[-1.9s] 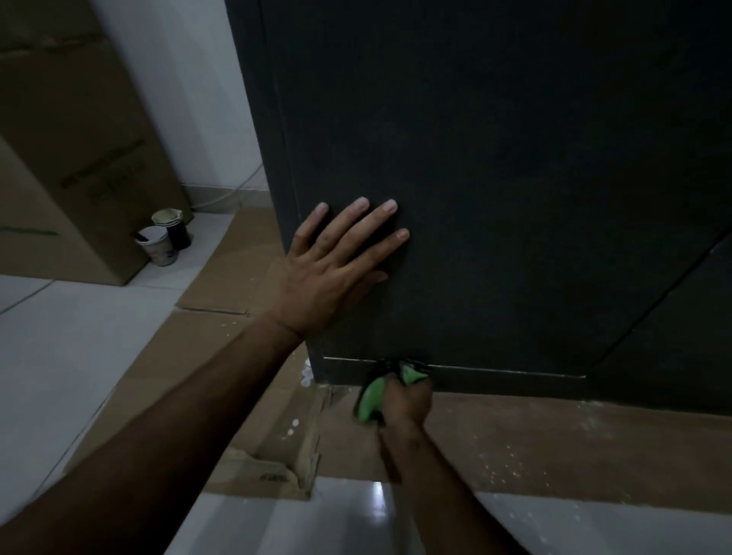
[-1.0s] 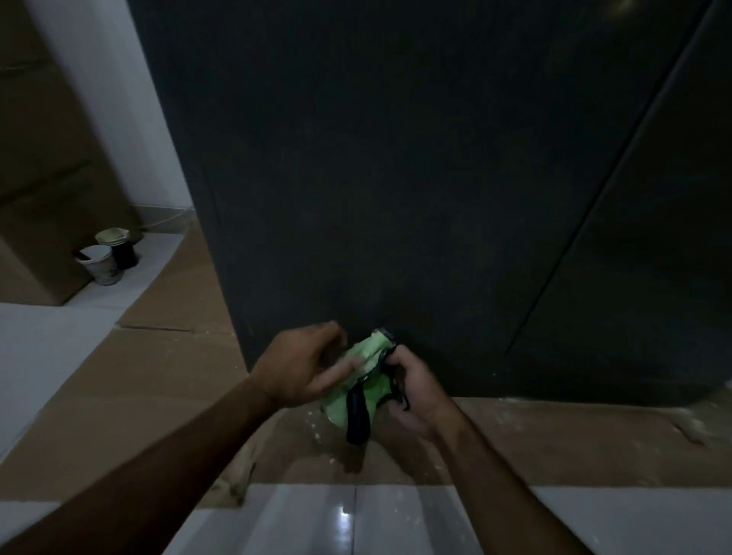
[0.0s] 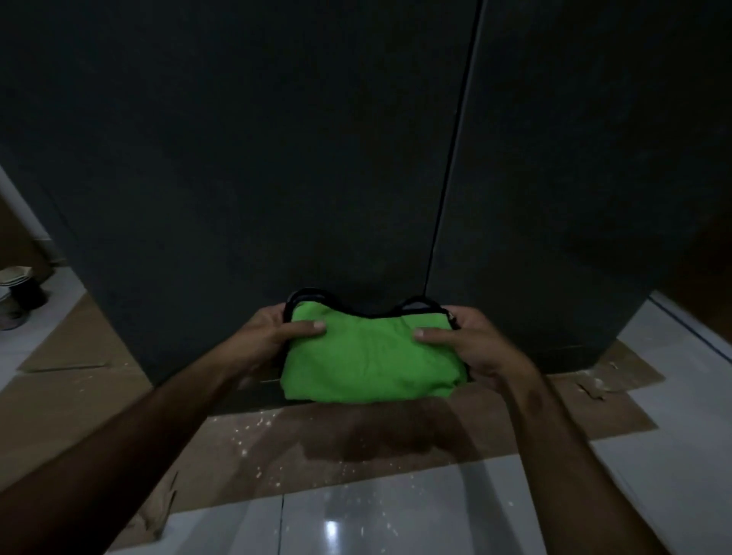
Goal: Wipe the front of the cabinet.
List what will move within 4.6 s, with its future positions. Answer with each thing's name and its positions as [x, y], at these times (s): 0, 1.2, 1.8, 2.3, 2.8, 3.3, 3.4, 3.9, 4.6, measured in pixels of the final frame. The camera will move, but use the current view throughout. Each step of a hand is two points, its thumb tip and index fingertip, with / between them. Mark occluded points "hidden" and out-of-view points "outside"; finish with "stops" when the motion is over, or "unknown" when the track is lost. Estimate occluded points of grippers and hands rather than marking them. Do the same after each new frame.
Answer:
green and black microfiber cloth: [371, 355] [349, 375] [348, 378] [307, 403] [275, 404] [201, 401] [169, 412] [185, 396] [338, 350]
left hand: [327, 325]/[328, 318] [344, 378]/[335, 331] [332, 354]/[327, 357] [274, 397]/[279, 385] [265, 435]/[269, 410] [180, 399]/[213, 385] [154, 414]/[184, 391] [177, 390]/[190, 382] [331, 348]/[347, 366]
right hand: [413, 334]/[409, 321] [366, 359]/[370, 336] [363, 348]/[365, 354] [348, 370]/[326, 379] [276, 395]/[286, 363] [238, 370]/[238, 354] [263, 351]/[262, 343] [315, 335]/[309, 338] [334, 370]/[326, 378]

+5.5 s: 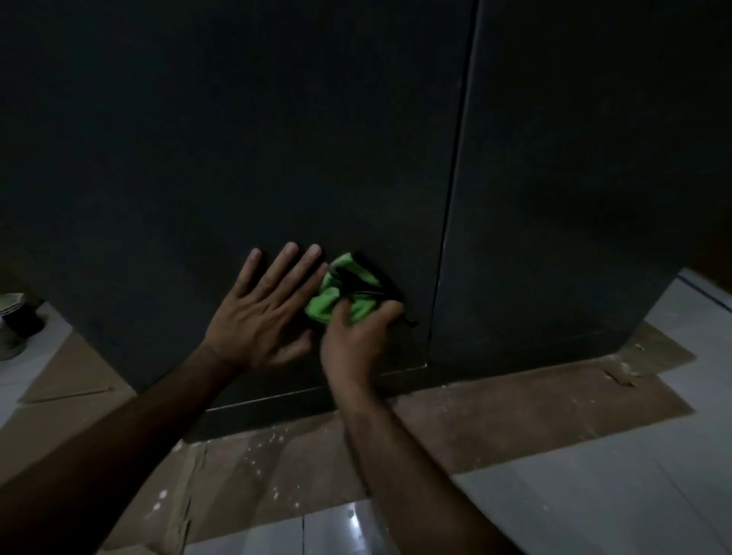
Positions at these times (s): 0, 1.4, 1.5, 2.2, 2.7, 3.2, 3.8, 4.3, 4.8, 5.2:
green and black microfiber cloth: [350, 292] [579, 284] [592, 284] [432, 166] [300, 65] outside outside hidden outside hidden
left hand: [316, 324]/[318, 259] [469, 306]/[487, 248] [470, 296]/[489, 235] [436, 138]/[424, 93] outside outside outside unknown

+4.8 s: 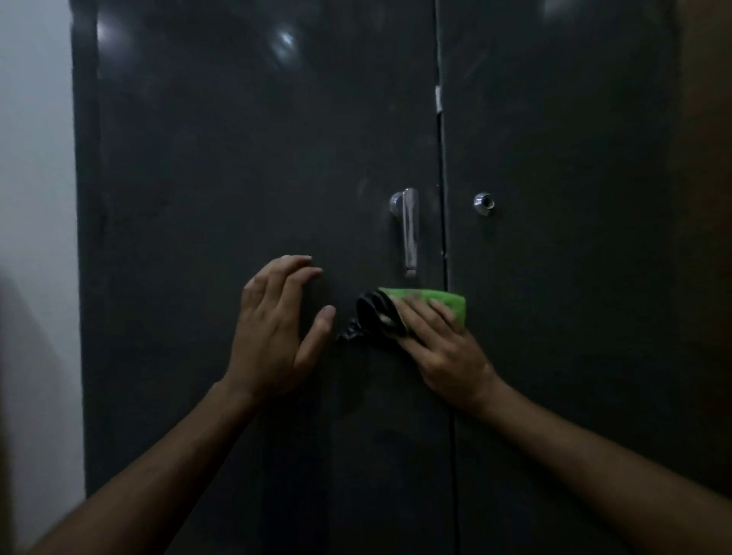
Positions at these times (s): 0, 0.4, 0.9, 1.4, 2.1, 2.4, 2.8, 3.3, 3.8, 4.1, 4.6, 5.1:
green and black microfiber cloth: [406, 312] [440, 219] [393, 103] [364, 181] outside [425, 45] [376, 54] outside outside outside outside outside
left hand: [328, 306]/[317, 273] [434, 232]/[427, 184] [422, 235]/[420, 193] [423, 266]/[417, 257] [452, 170]/[442, 172] [427, 83]/[420, 72] outside outside outside outside outside outside
right hand: [414, 333]/[398, 324] [433, 251]/[432, 234] [395, 134]/[383, 118] [395, 185]/[391, 197] [492, 7]/outside [454, 51]/[438, 53] [407, 54]/[401, 68] outside outside outside outside outside

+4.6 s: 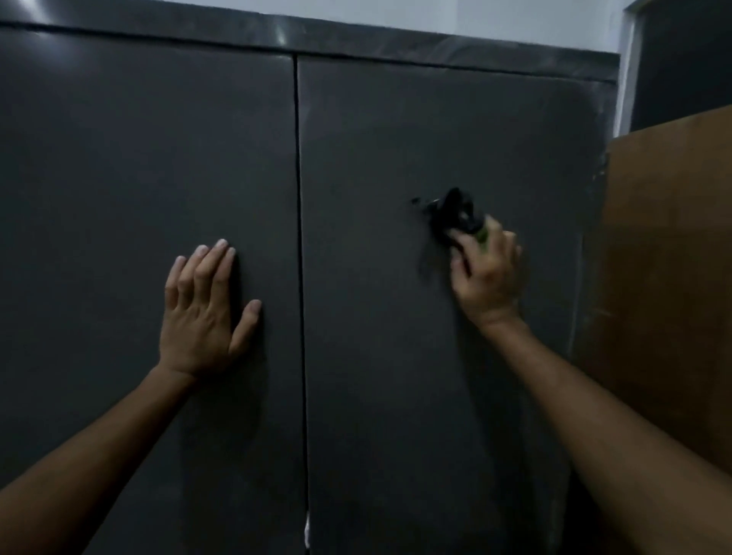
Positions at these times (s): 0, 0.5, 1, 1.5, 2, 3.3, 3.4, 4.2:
green and black microfiber cloth: [460, 221] [583, 341] [588, 330] [604, 264] [599, 263] [569, 424] [576, 346] [610, 147]
left hand: [255, 295]/[222, 246] [416, 348]/[420, 302] [448, 367]/[456, 322] [437, 315]/[438, 264] [424, 288]/[420, 236] [431, 378]/[443, 344] [431, 342]/[440, 305] [380, 243]/[374, 216]
right hand: [459, 253]/[457, 236] [546, 345]/[566, 344] [549, 333]/[572, 328] [561, 272]/[587, 265] [555, 270]/[585, 264] [528, 416]/[557, 416] [534, 347]/[564, 343] [573, 170]/[587, 158]

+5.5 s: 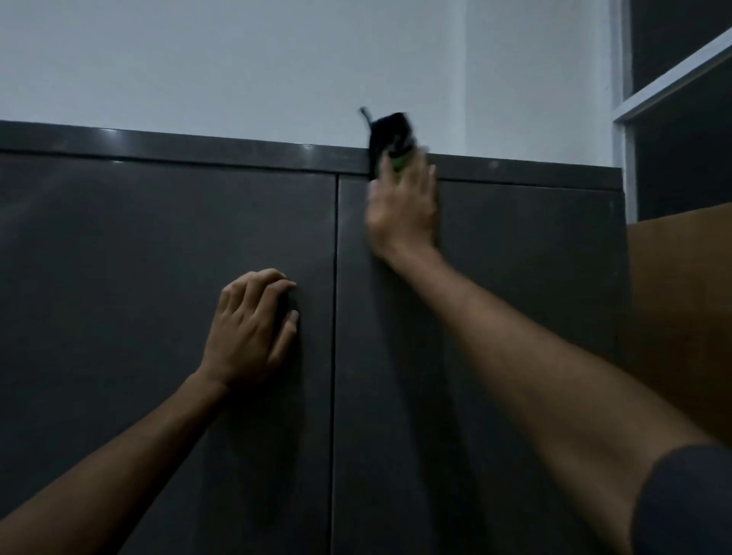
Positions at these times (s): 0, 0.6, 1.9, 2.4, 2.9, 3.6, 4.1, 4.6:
green and black microfiber cloth: [393, 148] [260, 171] [32, 320] outside outside outside [197, 426] [57, 541]
left hand: [294, 313]/[286, 285] [187, 321]/[187, 294] outside outside outside outside [40, 488]/[44, 437] [17, 488]/[41, 436]
right hand: [373, 183]/[386, 151] [251, 208]/[257, 171] [62, 346]/[46, 322] outside [2, 389]/outside outside [221, 463]/[213, 450] outside

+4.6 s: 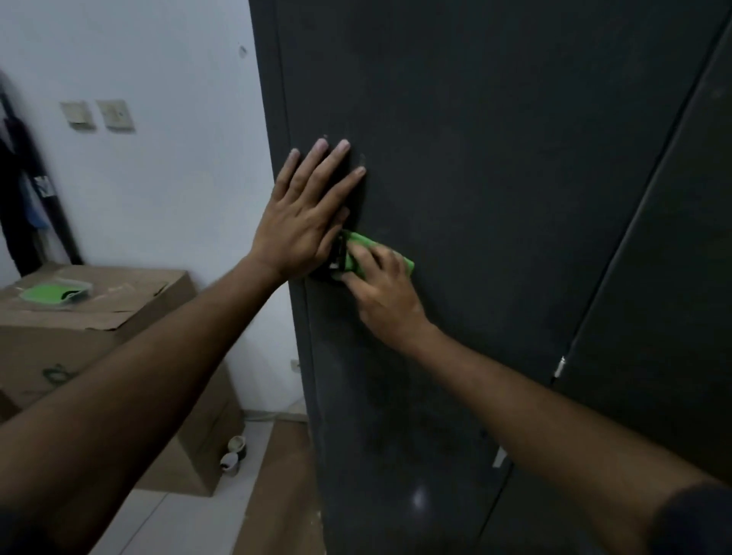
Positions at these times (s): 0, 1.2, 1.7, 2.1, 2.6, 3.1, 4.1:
green and black microfiber cloth: [364, 256] [328, 336] [478, 327] [346, 372] [489, 371] [333, 402] [420, 123]
left hand: [343, 208]/[352, 163] [350, 352]/[325, 321] [499, 357]/[496, 317] [361, 385]/[353, 355] [497, 417]/[508, 384] [351, 414]/[334, 386] [457, 165]/[436, 74]
right hand: [361, 286]/[345, 277] [445, 348]/[441, 336] [533, 340]/[534, 321] [494, 344]/[521, 322] [531, 363]/[523, 340] [500, 378]/[500, 354] [546, 228]/[557, 189]

